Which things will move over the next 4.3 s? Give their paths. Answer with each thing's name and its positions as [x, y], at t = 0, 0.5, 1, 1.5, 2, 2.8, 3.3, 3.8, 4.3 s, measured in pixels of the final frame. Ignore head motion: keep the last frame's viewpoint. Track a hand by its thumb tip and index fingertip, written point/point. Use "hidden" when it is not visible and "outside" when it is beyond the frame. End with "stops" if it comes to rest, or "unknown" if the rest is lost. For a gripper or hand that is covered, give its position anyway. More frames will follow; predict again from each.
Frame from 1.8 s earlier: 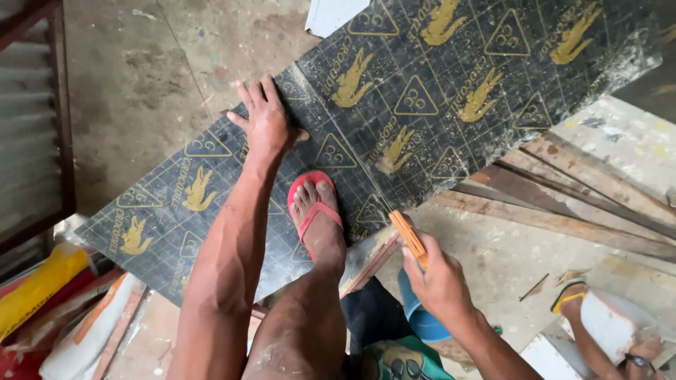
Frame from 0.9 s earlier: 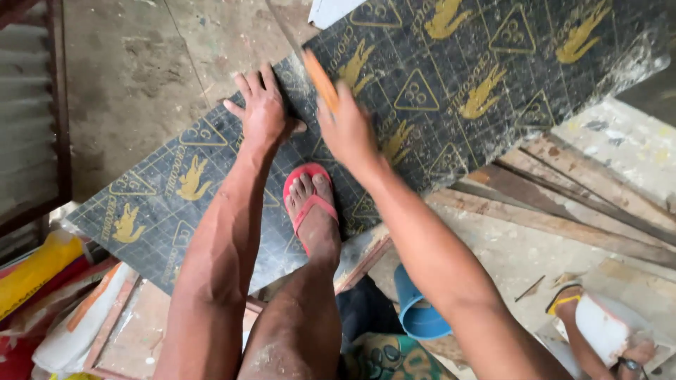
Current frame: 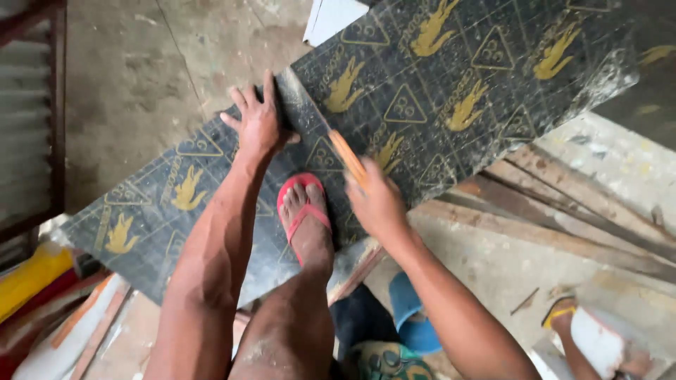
hand saw with orange handle: [314, 104] [280, 56] [286, 71] [346, 161] [354, 164] [349, 159] [351, 163] [287, 69] [276, 51]
left hand: [298, 140]/[265, 71] [294, 135]/[267, 64] [295, 136]/[267, 64] [296, 136]/[267, 65] [289, 127]/[264, 59] [298, 137]/[266, 67] [298, 138]/[265, 72] [293, 130]/[262, 70] [290, 131]/[262, 74]
right hand: [349, 181]/[358, 166] [307, 108]/[315, 103] [317, 133]/[321, 127] [382, 239]/[392, 228] [390, 240]/[399, 233] [387, 236]/[395, 220] [389, 244]/[397, 222] [319, 147]/[333, 126] [307, 111]/[311, 104]

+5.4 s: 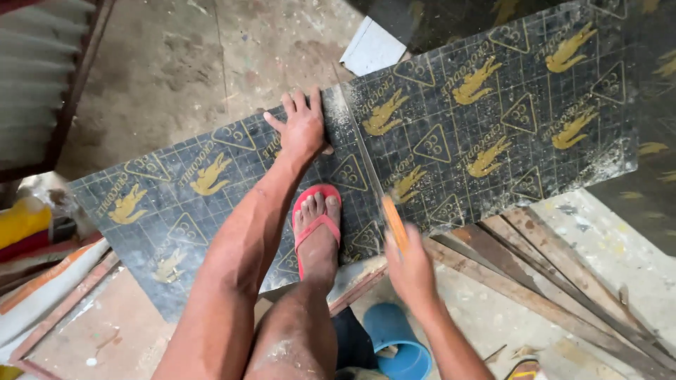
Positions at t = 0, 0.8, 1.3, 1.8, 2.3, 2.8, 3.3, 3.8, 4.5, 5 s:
hand saw with orange handle: [370, 165] [339, 75] [371, 176] [382, 198] [346, 99] [343, 75] [366, 167] [385, 201] [390, 218] [365, 142]
left hand: [326, 150]/[314, 90] [321, 144]/[314, 89] [332, 156]/[312, 89] [315, 125]/[317, 88] [321, 140]/[317, 92] [321, 145]/[312, 86] [324, 157]/[312, 92] [331, 157]/[316, 88] [320, 142]/[321, 97] [331, 159]/[317, 94]
right hand: [384, 237]/[398, 226] [350, 135]/[356, 126] [392, 251]/[393, 246] [399, 274]/[411, 262] [356, 162]/[366, 152] [349, 134]/[360, 134] [381, 239]/[391, 228] [406, 285]/[412, 274] [407, 293]/[413, 284] [375, 217]/[388, 203]

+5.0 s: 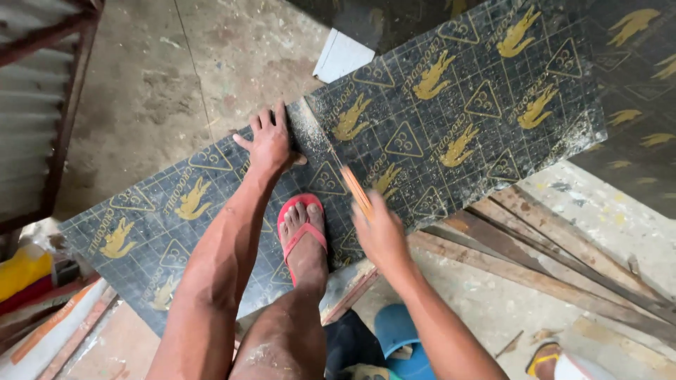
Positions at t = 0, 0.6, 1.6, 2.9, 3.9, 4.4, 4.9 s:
hand saw with orange handle: [327, 141] [312, 113] [317, 126] [333, 153] [328, 141] [301, 91] [323, 137]
right hand: [348, 213]/[361, 197] [329, 178]/[340, 169] [339, 194]/[347, 183] [362, 222]/[368, 211] [353, 212]/[363, 201] [319, 141]/[326, 133] [349, 196]/[355, 186]

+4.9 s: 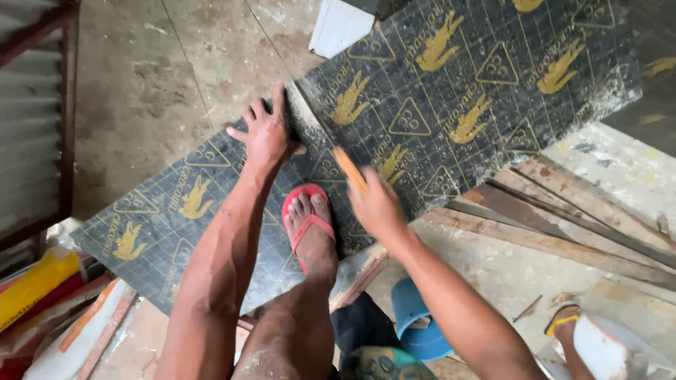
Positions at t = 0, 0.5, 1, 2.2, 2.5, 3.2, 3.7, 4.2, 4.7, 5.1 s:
hand saw with orange handle: [319, 123] [366, 195] [350, 175] [340, 157] [321, 130] [302, 101] [356, 181] [352, 178] [287, 61] [324, 127]
left hand: [303, 152]/[277, 84] [308, 156]/[277, 84] [301, 153]/[275, 82] [283, 135]/[279, 87] [302, 155]/[275, 88] [303, 155]/[274, 84] [302, 153]/[275, 90] [303, 153]/[277, 91] [308, 179]/[246, 144] [314, 175]/[240, 162]
right hand: [352, 185]/[358, 173] [400, 269]/[409, 264] [383, 245]/[390, 244] [376, 230]/[385, 215] [350, 192]/[359, 178] [330, 159]/[339, 154] [392, 254]/[402, 239] [389, 260]/[400, 237] [304, 118]/[311, 104] [353, 196]/[352, 183]

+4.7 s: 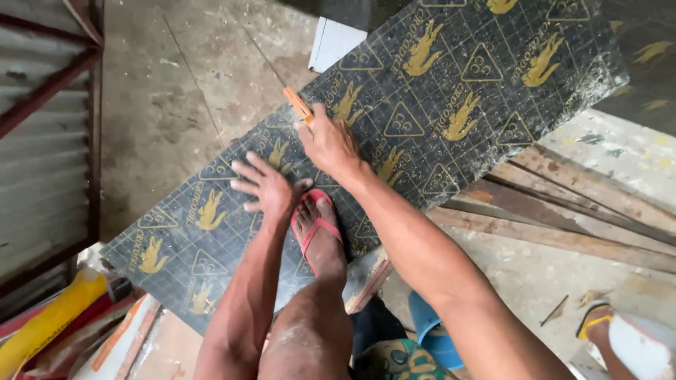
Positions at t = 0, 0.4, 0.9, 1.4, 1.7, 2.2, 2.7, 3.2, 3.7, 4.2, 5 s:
hand saw with orange handle: [280, 79] [315, 133] [291, 86] [329, 145] [305, 104] [291, 84] [325, 138] [369, 208] [326, 132] [296, 88] [349, 166]
left hand: [309, 185]/[250, 157] [314, 181]/[246, 174] [309, 180]/[248, 167] [311, 180]/[249, 167] [316, 180]/[250, 167] [309, 186]/[251, 168] [310, 183]/[248, 168] [324, 178]/[250, 178] [312, 183]/[249, 171] [309, 180]/[250, 165] [319, 184]/[254, 175]
right hand: [299, 128]/[305, 115] [345, 193]/[345, 183] [310, 117]/[315, 125] [365, 215]/[372, 197] [326, 159]/[335, 150] [297, 123]/[313, 132] [355, 206]/[370, 190] [408, 286]/[411, 264] [353, 203]/[360, 190] [328, 162]/[337, 161] [387, 237]/[392, 222]

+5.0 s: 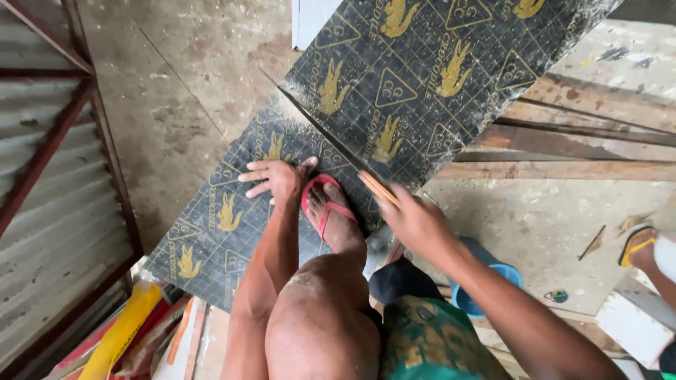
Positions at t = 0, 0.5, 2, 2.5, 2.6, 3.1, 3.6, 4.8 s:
hand saw with orange handle: [334, 142] [280, 92] [360, 167] [326, 135] [361, 169] [304, 118] [277, 88] [293, 106]
right hand: [382, 204]/[386, 189] [301, 144]/[312, 140] [410, 232]/[413, 214] [370, 192]/[373, 177] [406, 230]/[410, 211] [345, 175]/[349, 161] [300, 132]/[311, 129] [318, 142]/[325, 141]

